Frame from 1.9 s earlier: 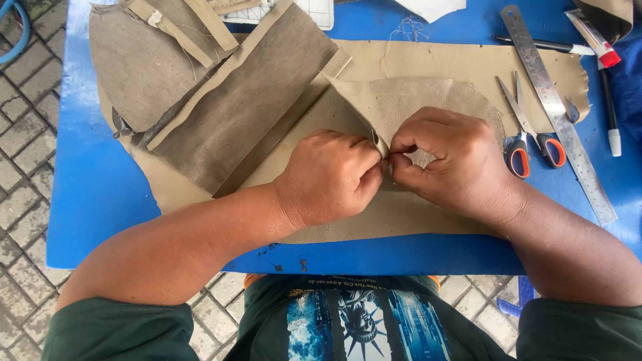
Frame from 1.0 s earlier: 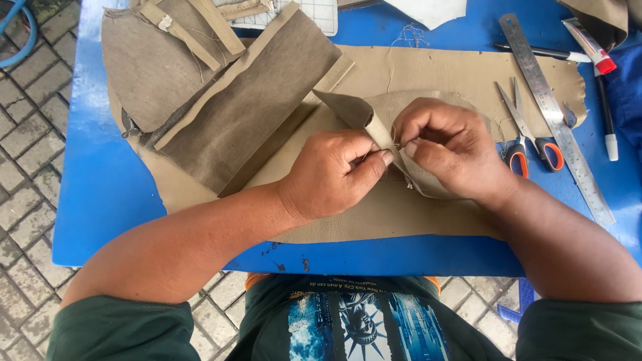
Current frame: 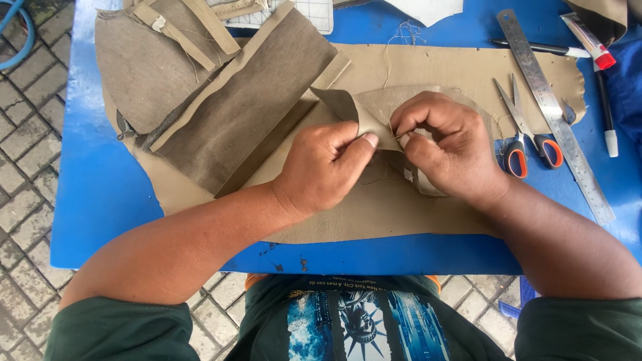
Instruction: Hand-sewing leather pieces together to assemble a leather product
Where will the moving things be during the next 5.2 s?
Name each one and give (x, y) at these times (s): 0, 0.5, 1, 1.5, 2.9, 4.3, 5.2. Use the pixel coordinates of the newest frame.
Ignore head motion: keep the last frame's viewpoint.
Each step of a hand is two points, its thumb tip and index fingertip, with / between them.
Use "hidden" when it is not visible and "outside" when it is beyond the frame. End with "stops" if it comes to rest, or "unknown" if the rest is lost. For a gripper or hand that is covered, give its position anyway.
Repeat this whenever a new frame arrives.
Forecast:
curved beige leather piece with stitched seam: (387, 128) (385, 128) (393, 134) (400, 134) (395, 133) (390, 132) (380, 124)
left hand: (368, 133)/(351, 167) (373, 142)/(342, 164) (370, 139)/(339, 163) (373, 141)/(344, 165) (366, 129)/(367, 136) (374, 148)/(361, 154) (374, 147)/(369, 147)
right hand: (407, 135)/(404, 136) (403, 144)/(400, 148) (416, 138)/(411, 124) (448, 98)/(442, 108) (402, 122)/(403, 122) (398, 125)/(406, 118) (375, 161)/(372, 124)

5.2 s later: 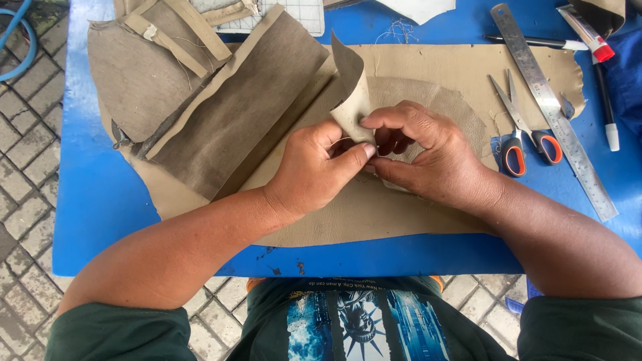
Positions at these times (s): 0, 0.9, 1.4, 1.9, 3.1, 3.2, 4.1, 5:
curved beige leather piece with stitched seam: (373, 125) (374, 126) (380, 120) (386, 131) (380, 123) (379, 124) (381, 128) (390, 129)
left hand: (369, 149)/(364, 148) (362, 148)/(352, 159) (369, 154)/(357, 161) (368, 149)/(364, 159) (376, 145)/(375, 158) (375, 146)/(374, 158) (372, 140)/(370, 156) (377, 151)/(363, 164)
right hand: (370, 162)/(365, 125) (371, 166)/(386, 136) (394, 148)/(387, 146) (410, 122)/(410, 125) (399, 140)/(397, 137) (395, 143)/(392, 134) (406, 120)/(405, 123) (440, 103)/(434, 101)

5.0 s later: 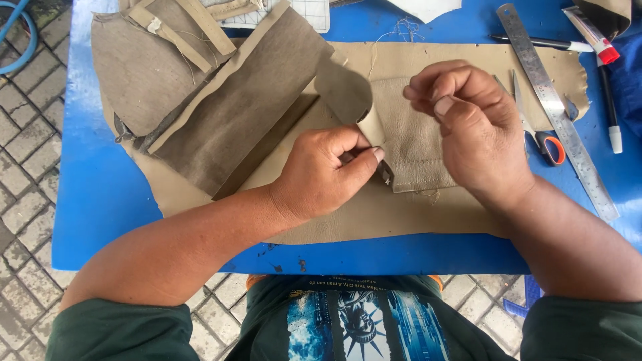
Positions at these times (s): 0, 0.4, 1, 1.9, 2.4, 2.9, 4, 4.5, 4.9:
curved beige leather piece with stitched seam: (393, 130) (385, 129) (390, 132) (384, 124) (384, 124) (379, 118) (384, 125) (380, 122) (393, 128)
left hand: (380, 152)/(365, 165) (379, 154)/(365, 167) (373, 147)/(359, 163) (378, 159)/(360, 165) (379, 146)/(370, 154) (378, 144)/(366, 154) (375, 144)/(361, 156) (378, 148)/(366, 158) (372, 139)/(369, 149)
right hand: (443, 105)/(437, 103) (410, 135)/(403, 136) (431, 107)/(425, 105) (396, 153)/(391, 157) (406, 138)/(398, 148) (390, 139)/(384, 134) (419, 124)/(412, 130) (395, 136)/(394, 140) (453, 89)/(458, 77)

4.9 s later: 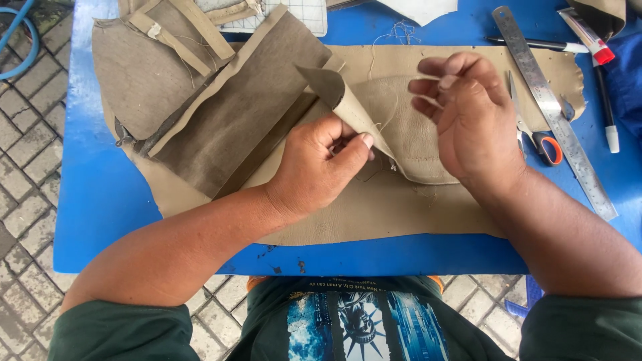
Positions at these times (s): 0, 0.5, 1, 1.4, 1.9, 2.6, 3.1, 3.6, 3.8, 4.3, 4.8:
curved beige leather piece with stitched seam: (389, 128) (386, 131) (381, 138) (377, 132) (374, 137) (390, 133) (385, 145) (377, 142) (375, 141) (387, 139) (376, 140)
left hand: (368, 140)/(365, 150) (363, 119)/(338, 54) (364, 128)/(346, 146) (373, 139)/(345, 156) (359, 127)/(330, 151) (351, 117)/(323, 143) (371, 140)/(368, 135) (362, 134)/(337, 160) (367, 139)/(342, 162) (358, 128)/(333, 152) (366, 136)/(358, 155)
right hand: (448, 90)/(452, 78) (392, 132)/(398, 102) (393, 131)/(386, 128) (394, 129)/(392, 138) (400, 168)/(404, 174) (352, 226)/(352, 224) (391, 141)/(407, 130) (386, 132)/(386, 133) (394, 128)/(388, 144) (415, 128)/(413, 130) (385, 137)/(384, 134)

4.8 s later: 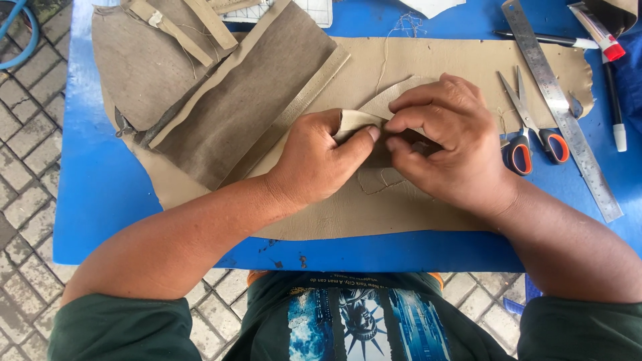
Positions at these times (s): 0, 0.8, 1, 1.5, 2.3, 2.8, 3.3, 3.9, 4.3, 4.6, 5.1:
curved beige leather piece with stitched seam: (382, 135) (391, 132) (384, 131) (393, 129) (383, 111) (390, 123) (381, 118) (383, 120) (379, 126) (380, 126) (389, 118)
left hand: (372, 131)/(363, 151) (369, 126)/(338, 154) (367, 125)/(341, 154) (370, 126)/(344, 154) (370, 129)/(338, 163) (373, 119)/(376, 136) (348, 109)/(356, 108) (358, 128)/(361, 130) (357, 116)/(361, 117) (352, 125)/(355, 129) (356, 129)/(350, 145)
right hand: (391, 133)/(391, 130) (423, 132)/(423, 131) (399, 133)/(400, 128) (428, 125)/(429, 129) (381, 140)/(385, 134) (379, 130)/(393, 112) (388, 122)/(397, 115) (398, 123)/(413, 109) (391, 132)/(404, 114) (395, 129)/(405, 114) (407, 112)/(419, 102)

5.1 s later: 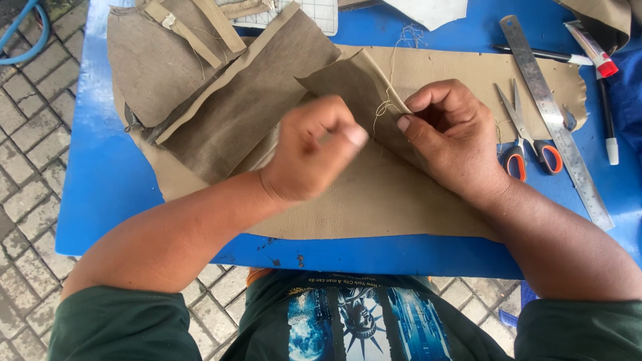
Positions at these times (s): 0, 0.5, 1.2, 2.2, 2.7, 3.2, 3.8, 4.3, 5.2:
curved beige leather piece with stitched seam: (389, 122) (379, 122) (386, 128) (389, 137) (389, 139) (391, 137) (382, 127) (381, 128) (390, 133)
left hand: (358, 131)/(352, 146) (368, 132)/(362, 148) (373, 158)/(363, 165) (367, 144)/(359, 159) (373, 147)/(364, 159) (370, 143)/(342, 158) (372, 144)/(342, 159) (377, 145)/(368, 162) (370, 134)/(361, 152)
right hand: (407, 117)/(419, 108) (394, 139)/(397, 129) (386, 154)/(387, 158) (439, 126)/(430, 128) (415, 122)/(411, 131) (406, 115)/(411, 109) (392, 141)/(388, 140) (403, 141)/(398, 142) (442, 110)/(435, 108)

